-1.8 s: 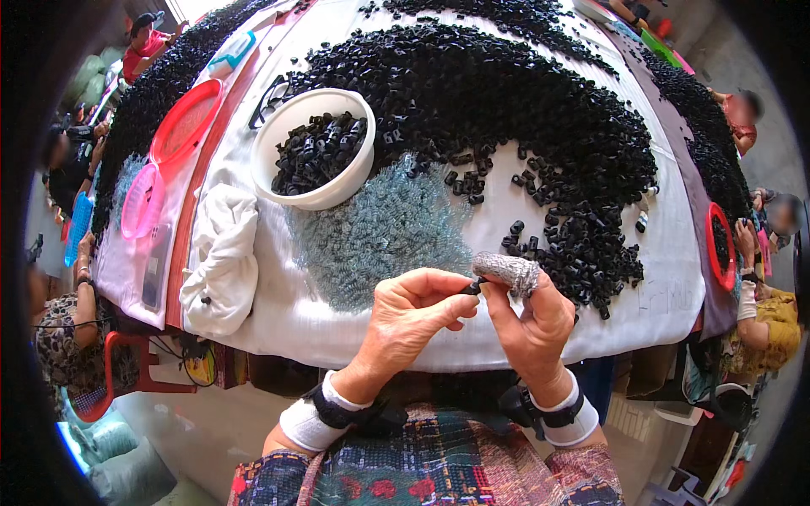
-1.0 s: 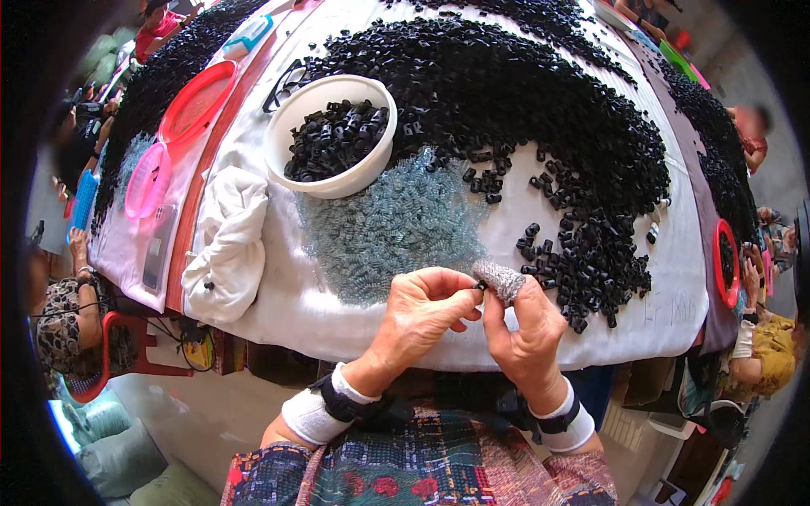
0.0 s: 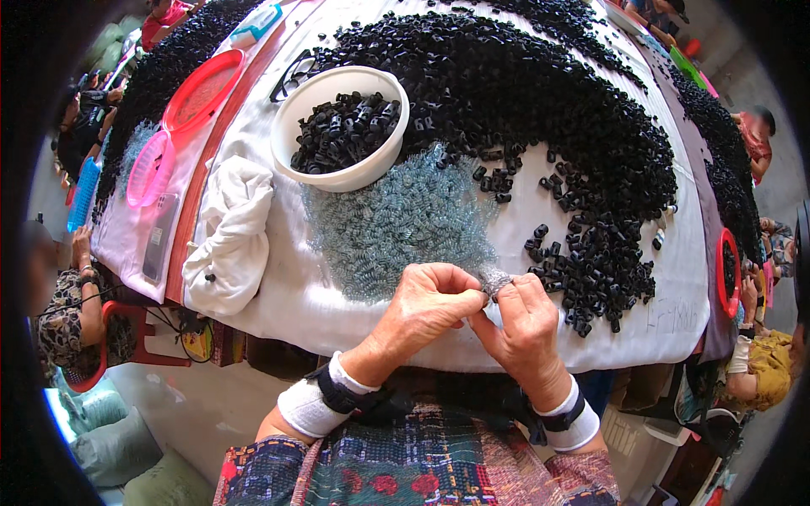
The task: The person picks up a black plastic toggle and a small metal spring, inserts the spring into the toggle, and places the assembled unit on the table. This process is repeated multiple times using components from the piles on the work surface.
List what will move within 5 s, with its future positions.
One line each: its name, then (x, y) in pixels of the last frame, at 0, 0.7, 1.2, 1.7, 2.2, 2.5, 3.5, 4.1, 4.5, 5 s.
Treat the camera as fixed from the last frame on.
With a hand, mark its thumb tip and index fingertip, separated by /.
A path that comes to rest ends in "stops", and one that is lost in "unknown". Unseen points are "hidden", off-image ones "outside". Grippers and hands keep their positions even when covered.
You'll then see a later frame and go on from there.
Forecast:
black plastic toggle body: (487, 296) (487, 297) (487, 298) (486, 297) (487, 290) (483, 291) (476, 279) (474, 285) stops
left hand: (482, 295)/(480, 298) (483, 299)/(482, 298) (482, 302)/(480, 304) (482, 301)/(481, 302) (483, 299)/(484, 295) (483, 301)/(483, 293) (471, 287)/(473, 285) (467, 289)/(469, 291) (469, 283)/(473, 287) (474, 288)/(477, 293)
right hand: (477, 307)/(496, 299) (475, 309)/(497, 301) (476, 311)/(496, 307) (478, 309)/(495, 306) (490, 302)/(490, 278) (490, 289)/(489, 270) (481, 296)/(486, 277) (464, 300)/(486, 294) (466, 296)/(486, 283) (467, 301)/(491, 298)

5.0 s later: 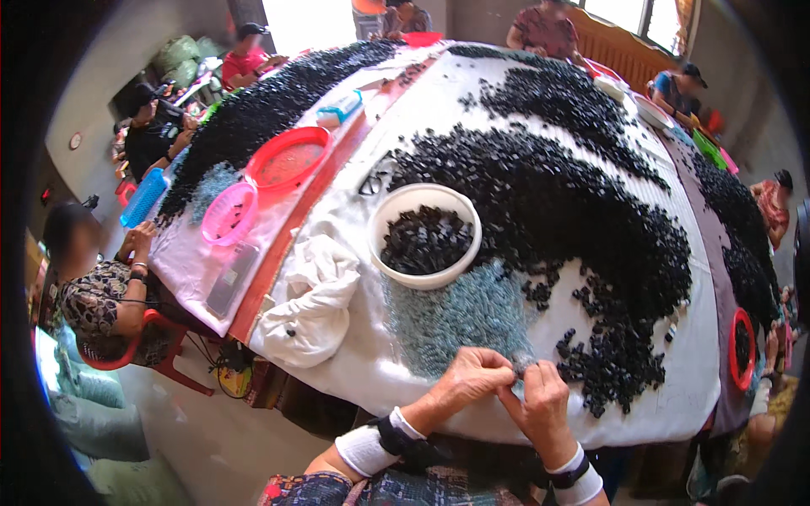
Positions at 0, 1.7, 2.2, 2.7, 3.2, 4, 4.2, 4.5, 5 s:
black plastic toggle body: (516, 373) (528, 362) (523, 377) (514, 364) (502, 360) (515, 340) (509, 339) (506, 345) (513, 364)
black plastic toggle plunger: hidden hidden hidden (516, 387) (516, 387) (516, 387) (516, 387) (533, 361) hidden
left hand: (511, 374)/(513, 378) (525, 362)/(528, 367) (520, 376)/(516, 379) (513, 372)/(516, 367) (498, 365)/(502, 357) (514, 344)/(517, 340) (506, 343)/(510, 340) (504, 349)/(506, 344) (508, 371)/(510, 362)
right hand: (504, 384)/(524, 382) (518, 375)/(533, 358) (510, 389)/(524, 369) (557, 366)/(558, 349) (525, 397)/(530, 382) (548, 375)/(555, 365) (536, 375)/(541, 363) (535, 367)/(539, 356) (533, 371)/(538, 356)

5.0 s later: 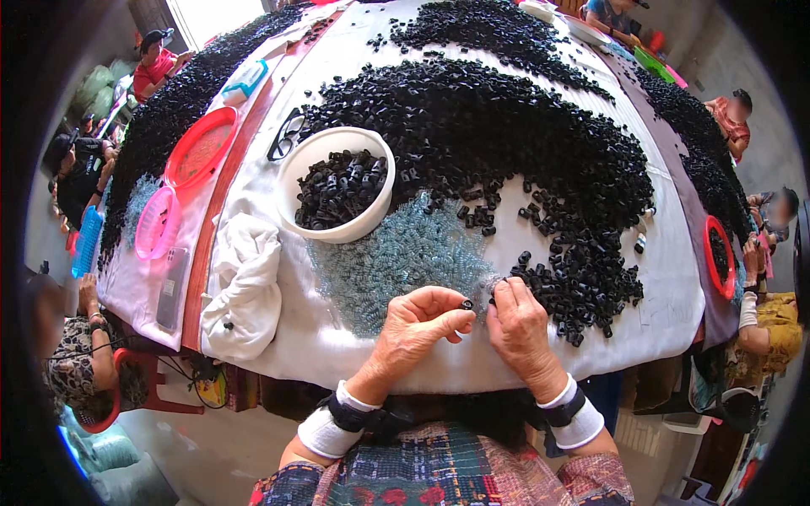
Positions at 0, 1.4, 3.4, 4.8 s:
black plastic toggle body: (467, 305) (472, 310) (477, 303) (433, 244)
left hand: (463, 314)/(464, 304) (471, 319)/(471, 308) (471, 303)/(474, 306) (417, 243)/(435, 247)
right hand: (495, 308)/(497, 290) (495, 309)/(497, 287) (468, 320)/(488, 313) (540, 276)/(545, 266)

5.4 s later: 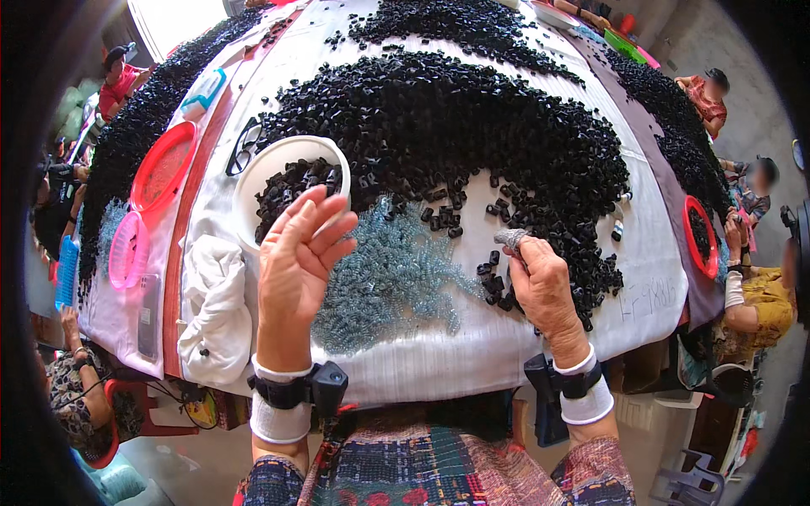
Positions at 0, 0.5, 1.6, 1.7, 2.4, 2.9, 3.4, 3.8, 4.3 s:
black plastic toggle body: hidden hidden hidden hidden hidden (430, 321) (425, 311) (429, 311) (429, 297)
left hand: (302, 207)/(322, 194) (436, 310)/(452, 307) (427, 309)/(443, 296) (430, 313)/(447, 304) (427, 311)/(440, 302) (429, 323)/(431, 314) (419, 312)/(420, 307) (427, 317)/(427, 309) (442, 300)/(441, 290)
right hand: (517, 257)/(512, 244) (478, 272)/(473, 248) (506, 263)/(502, 251) (498, 260)/(492, 246) (500, 263)/(497, 239) (498, 284)/(495, 263) (493, 282)/(492, 268) (490, 283)/(486, 263) (474, 299)/(470, 281)

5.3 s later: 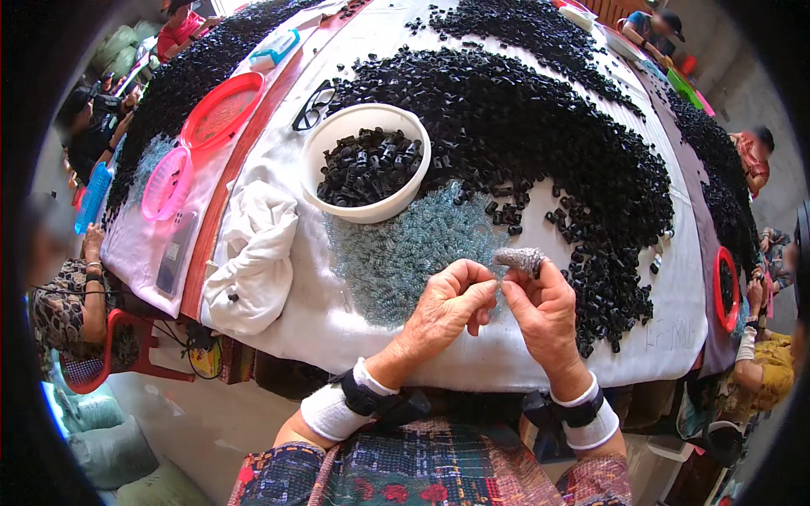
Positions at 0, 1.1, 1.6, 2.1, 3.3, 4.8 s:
left hand: (496, 283)/(495, 285) (486, 283)/(488, 301) (484, 287)/(487, 308) (487, 284)/(486, 311) (485, 296)/(491, 297) (494, 323)/(493, 306)
right hand: (506, 285)/(507, 263) (499, 293)/(499, 269) (497, 299)/(492, 276) (506, 293)/(506, 273) (530, 296)/(534, 286) (512, 308)/(513, 292)

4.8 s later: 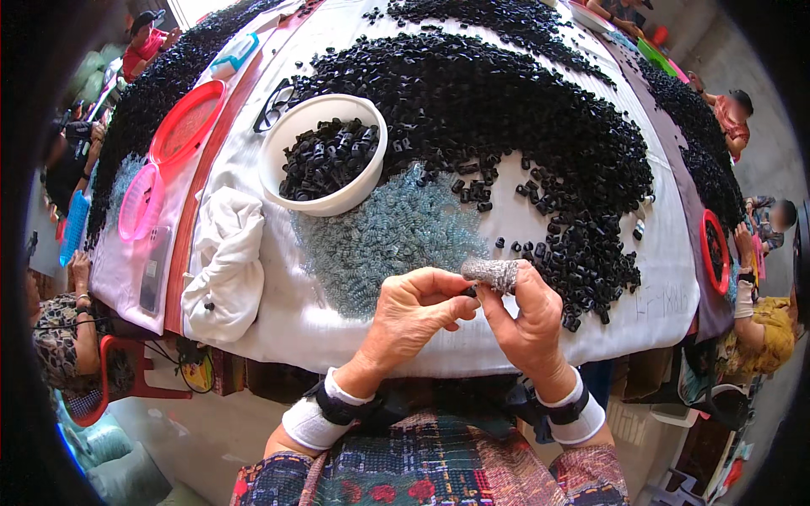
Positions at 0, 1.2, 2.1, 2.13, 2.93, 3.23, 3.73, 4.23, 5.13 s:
left hand: (470, 304)/(466, 287) (455, 291)/(457, 279) (475, 297)/(475, 287) (475, 299)/(476, 289) (473, 301)/(473, 293) (475, 295)/(474, 290) (467, 289)/(469, 288) stops
right hand: (486, 287)/(484, 269) (507, 253)/(502, 237) (495, 282)/(496, 263) (494, 283)/(496, 264) (487, 291)/(489, 276) (489, 294)/(491, 285) (460, 312)/(486, 281) (465, 313)/(487, 303) (473, 309)/(488, 300)

